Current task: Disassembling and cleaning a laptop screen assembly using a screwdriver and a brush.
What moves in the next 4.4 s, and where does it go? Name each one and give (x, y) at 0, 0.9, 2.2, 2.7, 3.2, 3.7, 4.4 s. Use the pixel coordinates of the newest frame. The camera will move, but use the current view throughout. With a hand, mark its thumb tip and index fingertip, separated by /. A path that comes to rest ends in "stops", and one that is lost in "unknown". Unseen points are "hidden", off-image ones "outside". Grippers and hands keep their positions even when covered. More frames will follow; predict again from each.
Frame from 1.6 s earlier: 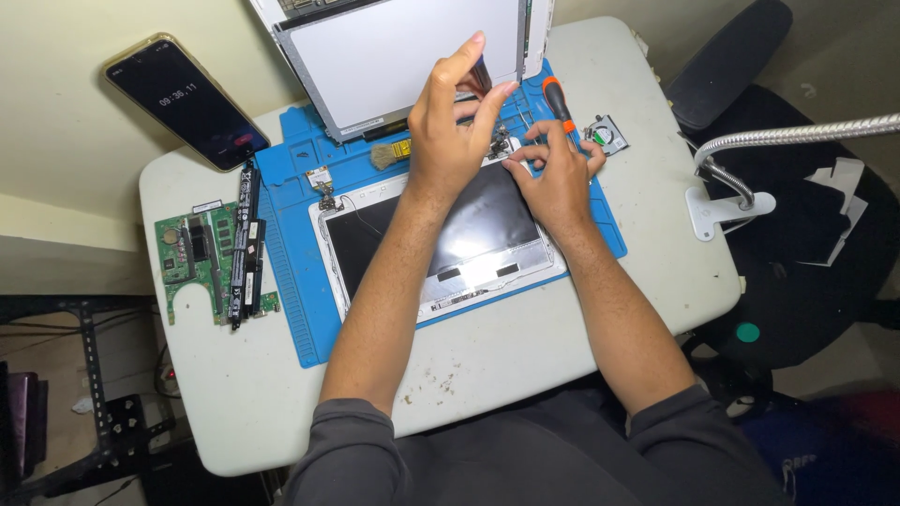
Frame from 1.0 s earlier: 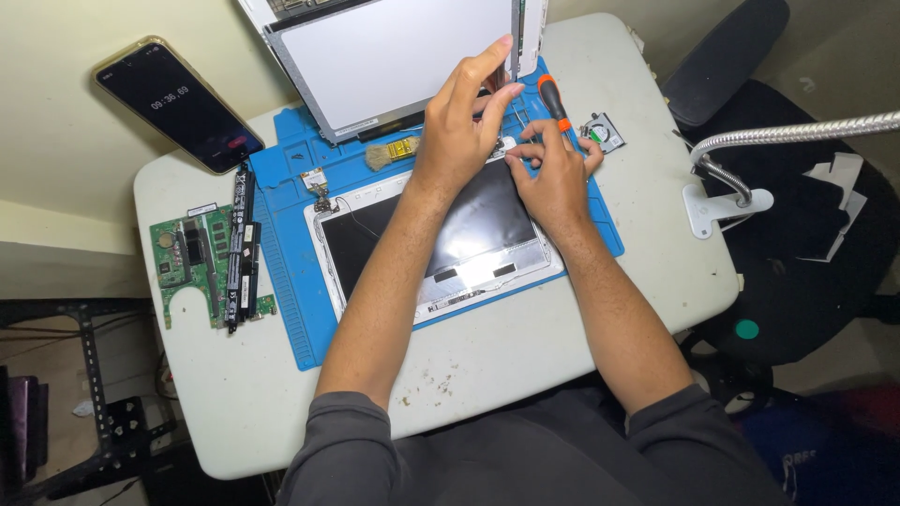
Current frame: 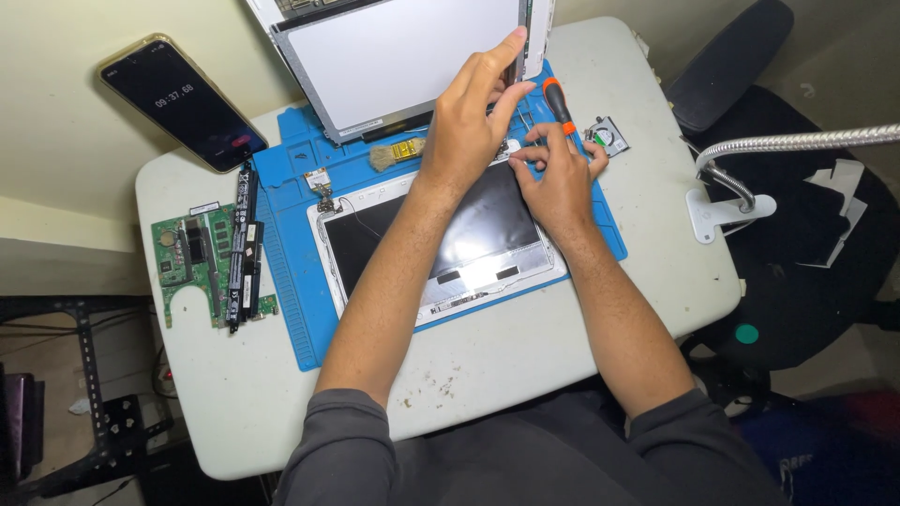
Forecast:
dark precision screwdriver with blue cap: (512, 77) (519, 78) (524, 77) (526, 80) (523, 84) (505, 89) (479, 90)
left hand: (530, 83)/(522, 33) (553, 86)/(536, 31) (524, 90)/(542, 34) (548, 95)/(543, 37) (539, 89)/(544, 33) (528, 90)/(511, 47) (504, 95)/(471, 49)

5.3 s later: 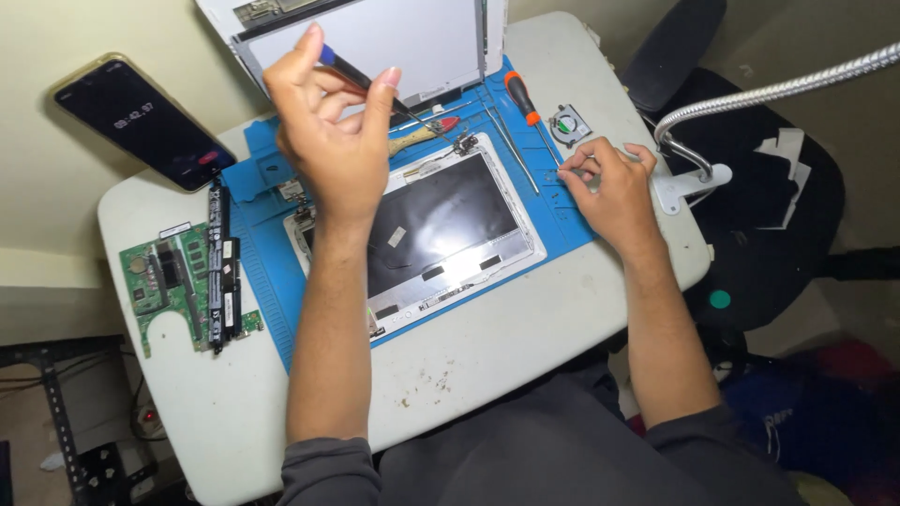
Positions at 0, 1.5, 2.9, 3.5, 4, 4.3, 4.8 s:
dark precision screwdriver with blue cap: (368, 87) (431, 98) (473, 98) (490, 88) (496, 92) (503, 96) (501, 80)
left hand: (388, 72)/(314, 36) (443, 103)/(415, 63) (482, 104)/(472, 66) (497, 96)/(500, 50) (494, 105)/(509, 54) (498, 108)/(517, 60) (503, 92)/(512, 42)
right hand: (562, 173)/(576, 167) (507, 140)/(496, 143) (510, 158)/(483, 148) (490, 158)/(487, 152) (494, 146)/(491, 128) (501, 141)/(497, 147) (495, 143)/(501, 122)

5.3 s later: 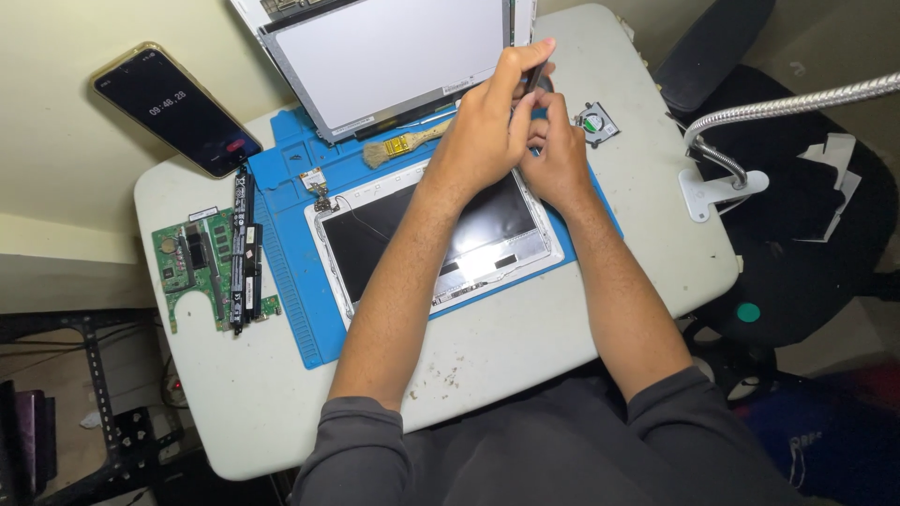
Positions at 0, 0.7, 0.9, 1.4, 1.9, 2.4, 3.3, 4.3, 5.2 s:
dark precision screwdriver with blue cap: (533, 82) (520, 88) (522, 77) (520, 76) (466, 76) (462, 76) (511, 128) (547, 140) (551, 133)
left hand: (528, 98)/(550, 46) (553, 95)/(533, 42) (518, 94)/(535, 32) (517, 95)/(530, 33) (487, 84)/(450, 34) (483, 80)/(442, 30) (523, 135)/(506, 93) (535, 148)/(561, 111) (553, 143)/(568, 102)
right hand: (516, 138)/(529, 108) (517, 138)/(530, 97) (523, 139)/(527, 92) (523, 141)/(523, 99) (509, 165)/(529, 114) (525, 146)/(535, 128) (525, 179)/(537, 164) (530, 187)/(551, 166) (528, 187)/(526, 149)

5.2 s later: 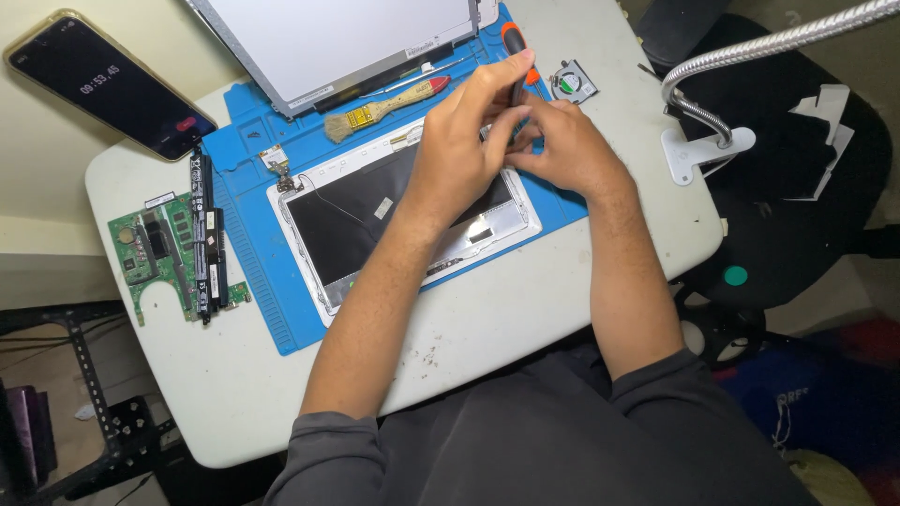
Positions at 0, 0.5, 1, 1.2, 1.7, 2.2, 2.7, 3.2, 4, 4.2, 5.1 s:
dark precision screwdriver with blue cap: (515, 96) (497, 99) (500, 98) (498, 93) (481, 91) (488, 91) (494, 94) (499, 94) (452, 83) (452, 84) (444, 50)
left hand: (519, 107)/(530, 59) (524, 109)/(508, 63) (533, 118)/(508, 63) (510, 111)/(504, 60) (509, 111)/(482, 55) (511, 116)/(488, 55) (501, 117)/(497, 60) (504, 111)/(501, 57) (478, 93)/(428, 41) (479, 94)/(428, 43) (455, 59)/(433, 15)
right hand: (500, 157)/(497, 116) (522, 140)/(536, 111) (534, 121)/(556, 100) (521, 136)/(547, 105) (514, 160)/(536, 122) (507, 164)/(527, 131) (509, 160)/(524, 133) (508, 160)/(522, 135) (506, 160)/(509, 120) (503, 159)/(510, 115) (495, 152)/(504, 135)

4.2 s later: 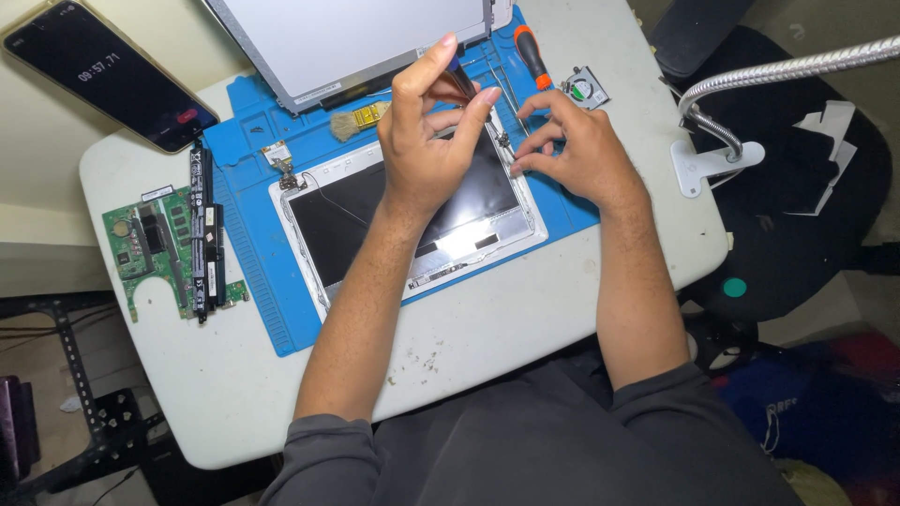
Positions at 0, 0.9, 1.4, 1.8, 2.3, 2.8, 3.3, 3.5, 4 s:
dark precision screwdriver with blue cap: (468, 89) (460, 53) (483, 40) (492, 30) (494, 31) (488, 38) stops
left hand: (495, 100)/(446, 46) (470, 63)/(452, 17) (487, 53)/(490, 0) (516, 43)/outside (484, 51)/outside (499, 54)/outside (512, 56)/outside (487, 53)/outside (506, 53)/outside
right hand: (513, 166)/(522, 121) (505, 158)/(515, 141) (505, 160)/(516, 144) (504, 155)/(518, 140) (505, 156)/(518, 139) (504, 162)/(521, 138) stops

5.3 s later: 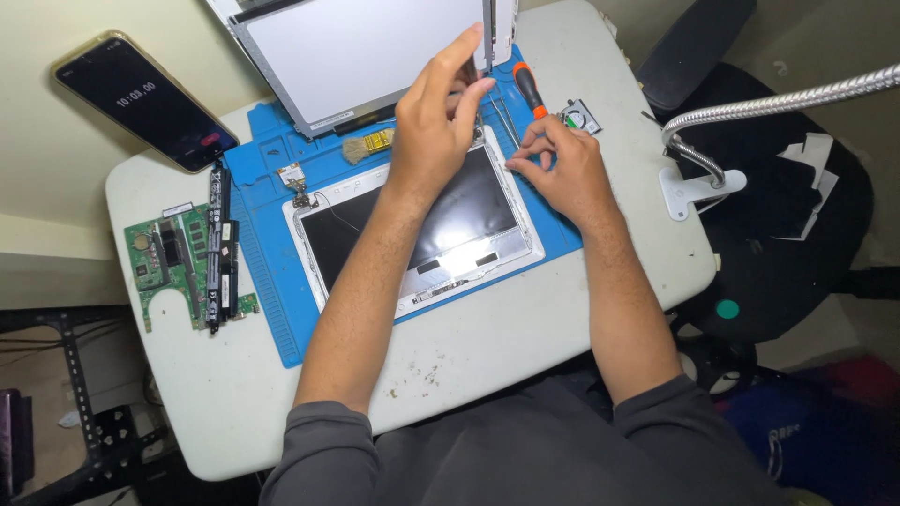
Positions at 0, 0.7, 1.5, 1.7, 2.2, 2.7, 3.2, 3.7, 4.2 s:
dark precision screwdriver with blue cap: (472, 76) (443, 88) (510, 168) (512, 171) (513, 172) (545, 222) (535, 196) (549, 222) (550, 223)
left hand: (486, 83)/(478, 37) (465, 95)/(424, 46) (519, 183)/(509, 140) (523, 187)/(515, 144) (521, 185)/(515, 143) (528, 222)/(577, 204) (531, 192)/(546, 172) (523, 232)/(590, 194) (530, 226)/(586, 195)

